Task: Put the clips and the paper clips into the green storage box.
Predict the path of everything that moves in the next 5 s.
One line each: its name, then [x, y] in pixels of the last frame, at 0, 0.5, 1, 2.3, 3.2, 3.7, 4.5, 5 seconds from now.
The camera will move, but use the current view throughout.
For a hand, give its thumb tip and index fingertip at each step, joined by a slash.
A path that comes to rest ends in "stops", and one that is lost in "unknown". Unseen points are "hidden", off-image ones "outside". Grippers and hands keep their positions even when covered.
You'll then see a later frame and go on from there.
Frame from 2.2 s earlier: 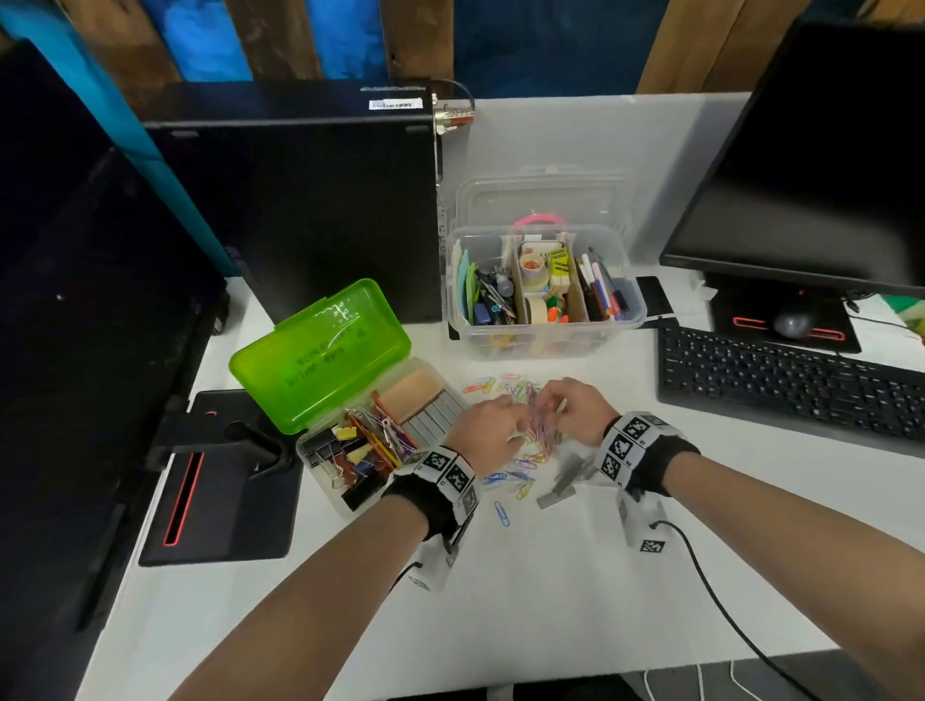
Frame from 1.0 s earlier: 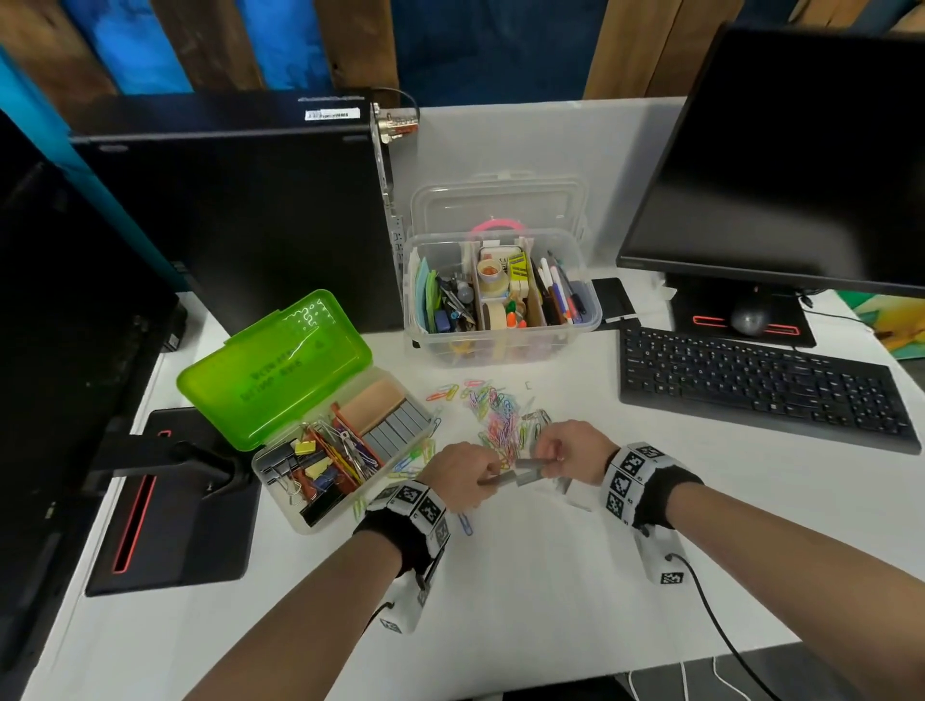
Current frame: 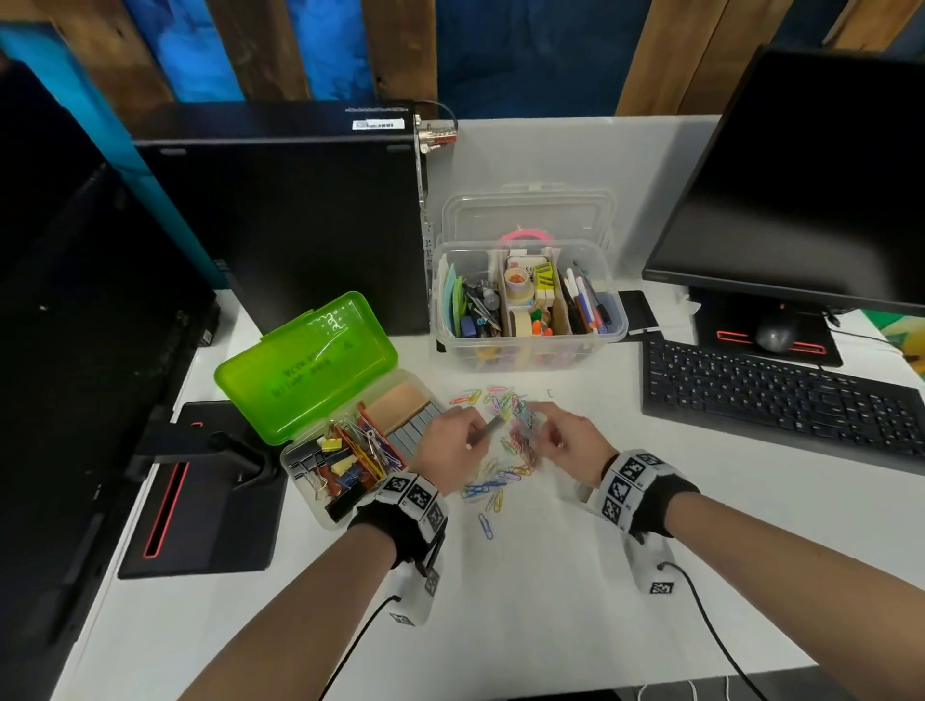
grey staple strip: [488, 428] [415, 402] [374, 394] [390, 416] hidden hidden hidden hidden
grey staple strip: [526, 421] [467, 397] [404, 423] hidden hidden hidden hidden hidden
grey staple strip: hidden hidden hidden hidden hidden hidden [588, 486] [556, 469]
left hand: [495, 430]/[484, 435] [421, 409]/[419, 381] [388, 401]/[380, 380] [407, 427]/[399, 407] [374, 414]/[379, 405] [378, 413]/[383, 403] [569, 487]/[572, 478] [535, 472]/[535, 469]
right hand: [534, 440]/[523, 408] [461, 412]/[462, 393] [416, 437]/[409, 426] [416, 418]/[402, 404] [409, 430]/[397, 430] [407, 436]/[403, 426] [601, 477]/[599, 462] [577, 481]/[587, 478]

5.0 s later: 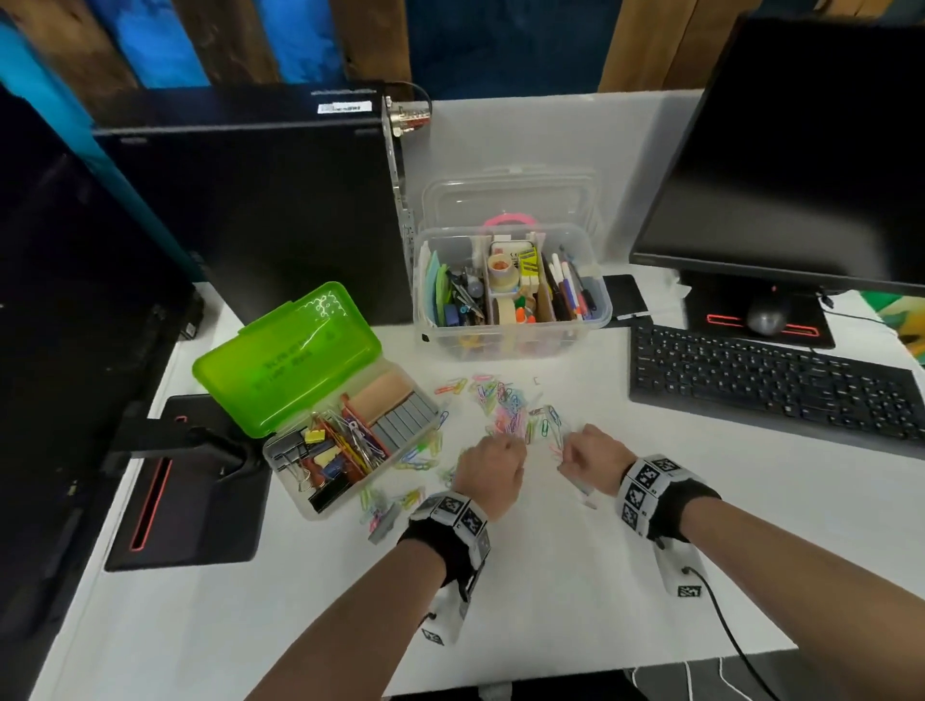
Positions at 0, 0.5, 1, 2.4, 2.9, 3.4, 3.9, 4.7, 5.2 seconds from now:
grey staple strip: [383, 526] hidden hidden [451, 400] hidden hidden hidden hidden hidden
grey staple strip: [539, 457] [506, 440] [473, 424] hidden [425, 377] [380, 429] hidden hidden hidden
left hand: [518, 460]/[519, 457] [413, 487]/[409, 474] [408, 497]/[418, 487] [460, 408]/[447, 404] [368, 388]/[378, 380] [333, 396]/[345, 384] [335, 401]/[348, 391] [371, 425]/[376, 418] [380, 421]/[383, 400]
right hand: [562, 468]/[571, 466] [494, 436]/[503, 436] [475, 425]/[463, 426] [461, 395]/[459, 388] [425, 387]/[425, 375] [387, 408]/[371, 414] [392, 427]/[375, 425] [410, 405]/[393, 409] [434, 388]/[412, 384]

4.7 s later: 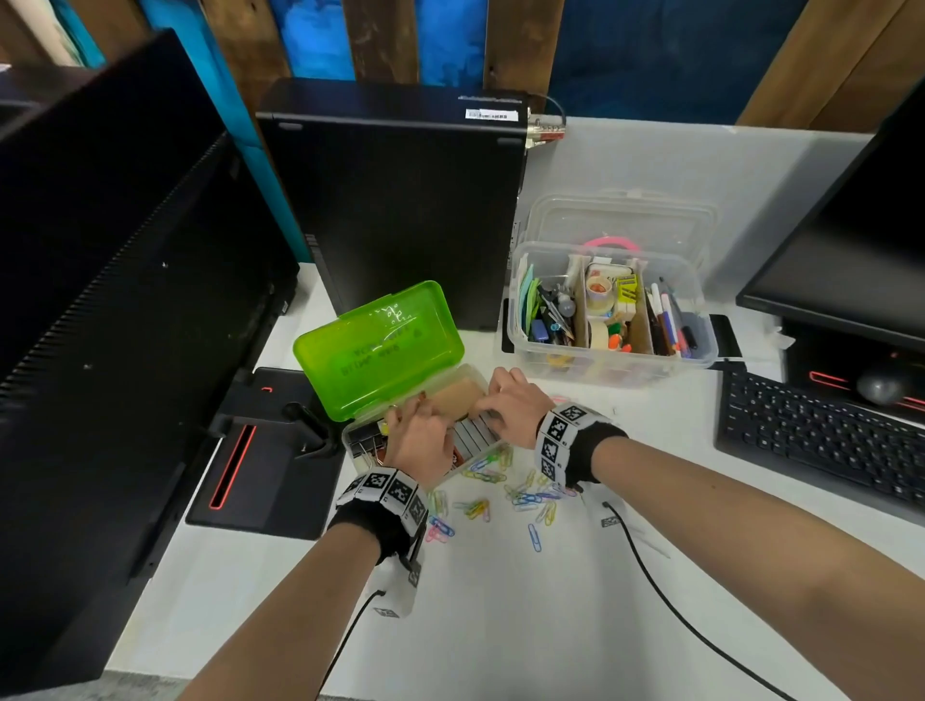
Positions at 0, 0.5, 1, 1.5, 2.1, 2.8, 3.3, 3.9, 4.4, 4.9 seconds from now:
bunch of silver paper clips: hidden hidden hidden hidden hidden hidden [594, 424] [611, 421] [581, 420] [511, 414]
left hand: [447, 428]/[451, 421] [458, 425]/[462, 405] [563, 495]/[535, 451] [553, 477]/[547, 453] [573, 464]/[577, 446] [554, 438]/[554, 446] [582, 430]/[583, 430] [593, 432]/[585, 429] [574, 427]/[563, 429] [460, 401]/[455, 406]
right hand: [488, 415]/[469, 416] [514, 402]/[492, 394] [642, 458]/[650, 448] [644, 468]/[626, 458] [642, 515]/[650, 516] [610, 440]/[613, 447] [603, 457]/[616, 465] [628, 444]/[631, 460] [613, 437]/[622, 445] [512, 423]/[515, 427]

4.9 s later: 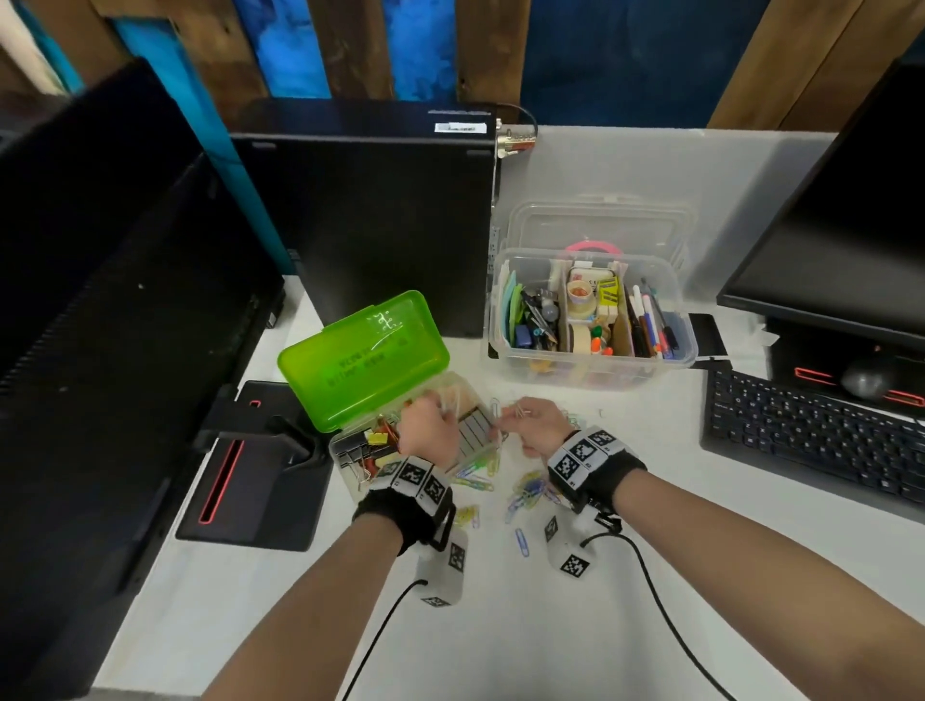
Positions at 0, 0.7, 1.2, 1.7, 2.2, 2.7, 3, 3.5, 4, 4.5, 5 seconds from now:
pile of coloured paper clips: [570, 446] [570, 446] [570, 446] [570, 446] [570, 446] [570, 446] [570, 446] [570, 446] [570, 446] [558, 440] [550, 444]
bunch of silver paper clips: [495, 420] [404, 415] [406, 425] [418, 434] [413, 430] stops
left hand: [445, 408]/[441, 414] [411, 420]/[406, 437] [383, 415]/[396, 418] [394, 407]/[407, 403] [415, 414]/[426, 403] [451, 463]/[450, 455] [445, 464]/[442, 465] [442, 467]/[442, 467] [444, 465]/[437, 464] [440, 471]/[438, 475] [438, 473]/[435, 472]
right hand: [497, 429]/[499, 433] [432, 427]/[438, 426] [418, 434]/[425, 443] [440, 417]/[428, 425] [450, 412]/[435, 418] [474, 517]/[458, 499] [421, 574]/[398, 524] [503, 549]/[499, 520] [480, 540]/[469, 500] [522, 508]/[509, 460] [518, 488]/[509, 441]

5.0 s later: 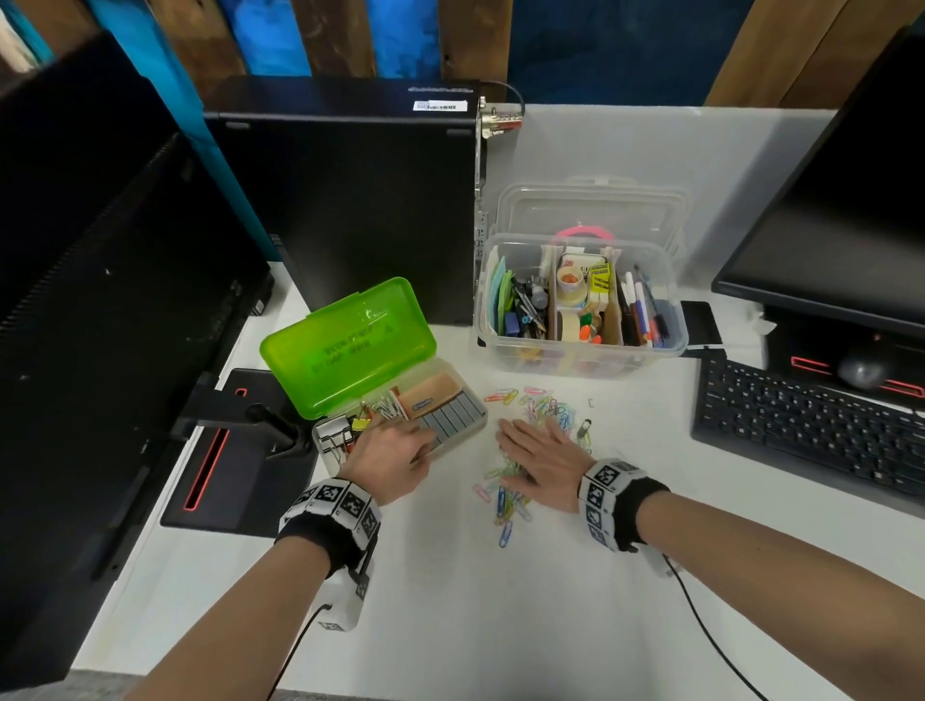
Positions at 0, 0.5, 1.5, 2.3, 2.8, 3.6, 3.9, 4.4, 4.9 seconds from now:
pile of coloured paper clips: [538, 434] [535, 436] [562, 449] [570, 459] [559, 461] stops
left hand: [421, 462]/[418, 462] [425, 463]/[424, 465] [543, 414]/[550, 381] [541, 441]/[558, 422] [525, 468]/[537, 458] [532, 455]/[543, 443] [529, 457]/[538, 451] [536, 450]/[542, 443] [530, 417]/[543, 405]
right hand: [500, 477]/[495, 430] [508, 467]/[503, 440] [605, 413]/[594, 386] [610, 436]/[604, 422] [613, 437]/[606, 436] [623, 448]/[622, 445] [623, 445]/[621, 448] [617, 450]/[617, 450] [558, 423]/[558, 409]

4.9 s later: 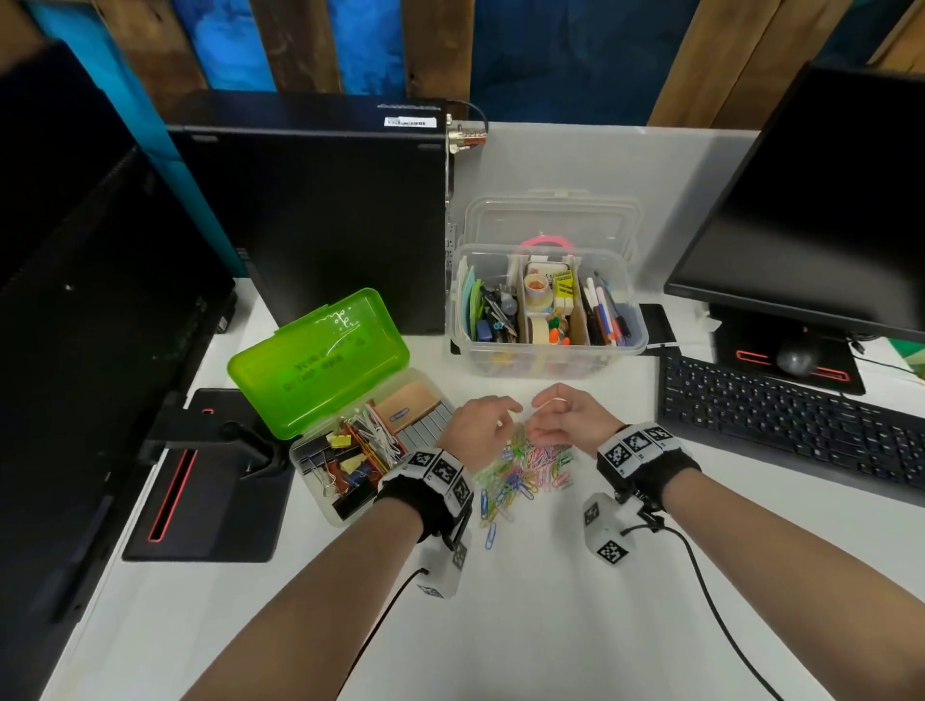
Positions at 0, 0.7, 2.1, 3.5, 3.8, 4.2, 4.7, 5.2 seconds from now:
left hand: [509, 419]/[520, 407] [457, 399]/[454, 400] [439, 403]/[436, 400] [528, 473]/[517, 460] [528, 471]/[517, 463] [525, 463]/[515, 460] [526, 446]/[523, 443] [521, 434]/[521, 436]
right hand: [535, 423]/[535, 409] [465, 400]/[461, 387] [460, 397]/[454, 392] [567, 448]/[569, 437] [574, 450]/[575, 445] [594, 435]/[588, 429] [577, 457]/[571, 457] [535, 441]/[532, 438]

